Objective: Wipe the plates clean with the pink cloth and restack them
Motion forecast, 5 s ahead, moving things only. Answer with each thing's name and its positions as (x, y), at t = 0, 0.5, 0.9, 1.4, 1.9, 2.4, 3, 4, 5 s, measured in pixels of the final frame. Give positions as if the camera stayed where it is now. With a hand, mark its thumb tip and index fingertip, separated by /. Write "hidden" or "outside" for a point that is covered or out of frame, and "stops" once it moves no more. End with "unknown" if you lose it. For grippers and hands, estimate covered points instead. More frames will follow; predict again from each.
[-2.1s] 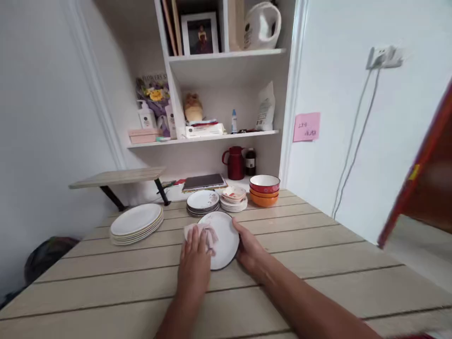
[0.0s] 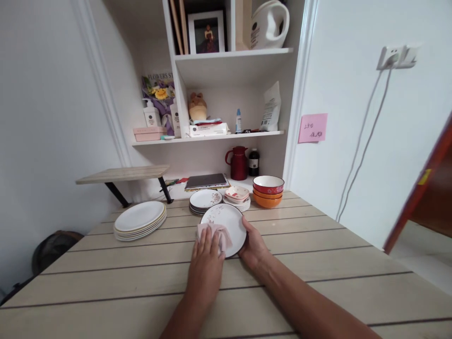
white floral plate with dark rim: (223, 231) (216, 253) (222, 232) (218, 233) (214, 250) (223, 232) (222, 232) (216, 243) (218, 238)
pink cloth: (214, 238) (210, 236) (211, 240) (232, 248) (223, 243) (216, 241) (214, 239) (229, 243) (225, 240)
left hand: (218, 254)/(218, 234) (214, 247)/(214, 228) (216, 255)/(214, 235) (237, 274)/(243, 246) (229, 256)/(231, 234) (223, 258)/(219, 236) (224, 255)/(218, 233) (240, 271)/(236, 238) (232, 258)/(230, 236)
right hand: (240, 218)/(229, 218) (227, 223)/(217, 232) (237, 219)/(226, 219) (236, 220)/(221, 229) (228, 222)/(214, 232) (235, 221)/(229, 221) (235, 220)/(226, 221) (232, 221)/(219, 231) (233, 219)/(221, 225)

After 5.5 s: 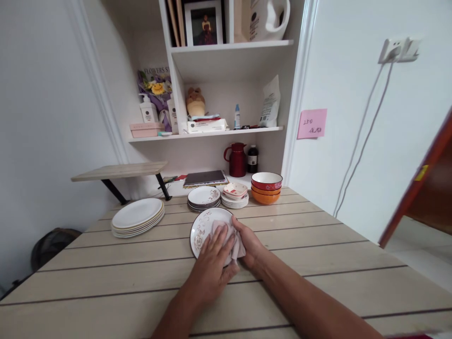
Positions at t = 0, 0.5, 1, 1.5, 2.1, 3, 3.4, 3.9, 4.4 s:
white floral plate with dark rim: (215, 237) (218, 233) (214, 241) (222, 228) (212, 250) (224, 229) (215, 246) (217, 235) (221, 230)
pink cloth: (228, 241) (216, 236) (219, 237) (217, 239) (207, 229) (215, 238) (206, 231) (230, 241) (219, 239)
left hand: (237, 267)/(237, 237) (221, 246)/(220, 229) (227, 254)/(223, 229) (223, 254)/(223, 233) (218, 245)/(213, 224) (222, 245)/(225, 233) (216, 242)/(214, 226) (240, 270)/(240, 240) (225, 252)/(225, 235)
right hand: (230, 218)/(217, 227) (232, 217)/(222, 222) (227, 219)/(218, 223) (235, 216)/(225, 219) (223, 222)/(213, 226) (238, 214)/(228, 218) (226, 220)/(216, 225) (232, 217)/(220, 226) (235, 217)/(226, 220)

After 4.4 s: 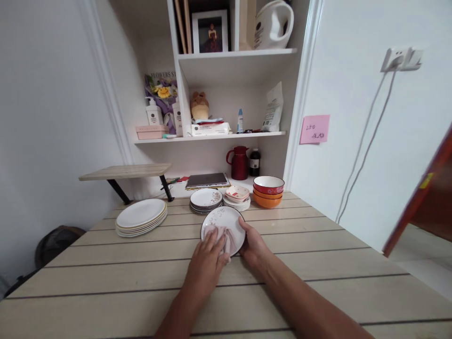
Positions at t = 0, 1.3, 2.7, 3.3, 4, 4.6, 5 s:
white floral plate with dark rim: (223, 232) (220, 237) (225, 231) (218, 242) stops
pink cloth: (220, 241) (217, 235) (220, 241) (219, 236) (211, 237) stops
left hand: (227, 254)/(227, 237) (225, 254)/(223, 232) (229, 266)/(227, 236) (228, 257)/(228, 233) (220, 254)/(214, 233) (221, 255)/(218, 233) (220, 252)/(215, 231)

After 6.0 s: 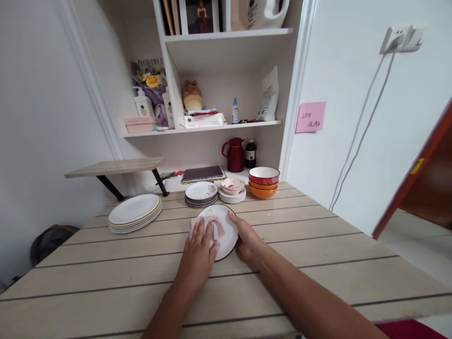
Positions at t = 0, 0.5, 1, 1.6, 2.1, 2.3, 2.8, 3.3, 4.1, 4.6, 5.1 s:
white floral plate with dark rim: (216, 233) (215, 233) (214, 232) (211, 241) (218, 224) (218, 225) (209, 241) (216, 227) stops
pink cloth: (208, 230) (208, 230) (222, 233) (210, 226) (215, 230) (220, 233) (210, 228) (212, 230) (211, 232) (216, 235) (212, 233)
left hand: (215, 245)/(211, 226) (216, 245)/(211, 226) (228, 256)/(229, 231) (220, 241)/(218, 220) (222, 249)/(217, 225) (229, 258)/(227, 231) (221, 242)/(218, 221) (221, 251)/(217, 225) (222, 254)/(212, 224) (226, 266)/(221, 230) (219, 255)/(216, 227)

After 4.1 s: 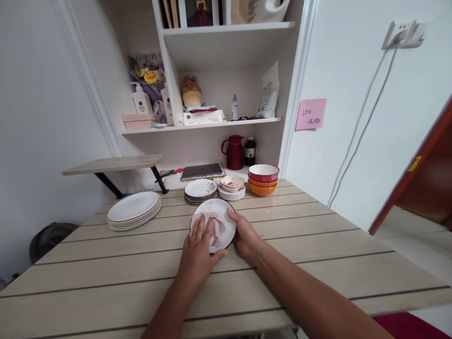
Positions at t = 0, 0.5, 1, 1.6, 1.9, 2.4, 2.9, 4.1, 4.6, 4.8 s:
pink cloth: (210, 229) (215, 232) (211, 230) (213, 232) (211, 230) (211, 230) (207, 226) (206, 223) (221, 230) (209, 224)
left hand: (221, 250)/(211, 221) (225, 262)/(220, 226) (219, 251)/(215, 224) (223, 256)/(217, 226) (218, 251)/(212, 224) (221, 254)/(214, 223) (215, 240)/(210, 221) (216, 235)/(213, 217) (225, 244)/(234, 227) (212, 236)/(216, 218)

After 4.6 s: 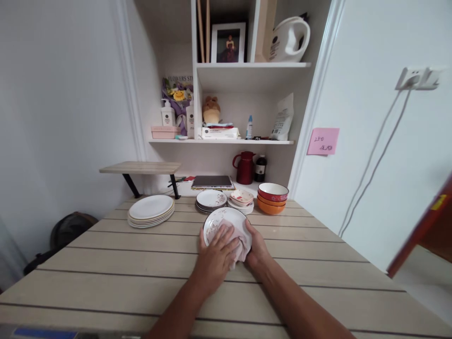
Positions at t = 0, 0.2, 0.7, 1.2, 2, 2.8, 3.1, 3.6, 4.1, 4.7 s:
white floral plate with dark rim: (227, 234) (227, 232) (220, 243) (228, 233) (225, 237) (224, 236) (226, 239) (223, 243) (225, 237) (225, 239)
pink cloth: (231, 241) (219, 234) (216, 232) (235, 244) (215, 235) (230, 238) (219, 237) (215, 233) (221, 239) (215, 235)
left hand: (233, 255)/(243, 240) (221, 245)/(226, 228) (221, 249)/(222, 227) (239, 265)/(247, 244) (226, 249)/(222, 231) (234, 258)/(235, 236) (227, 254)/(224, 233) (223, 247)/(220, 228) (230, 257)/(226, 233) (224, 252)/(220, 231)
right hand: (242, 221)/(229, 223) (241, 221)/(232, 222) (232, 224)/(224, 224) (242, 220)/(227, 224) (237, 222)/(231, 225) stops

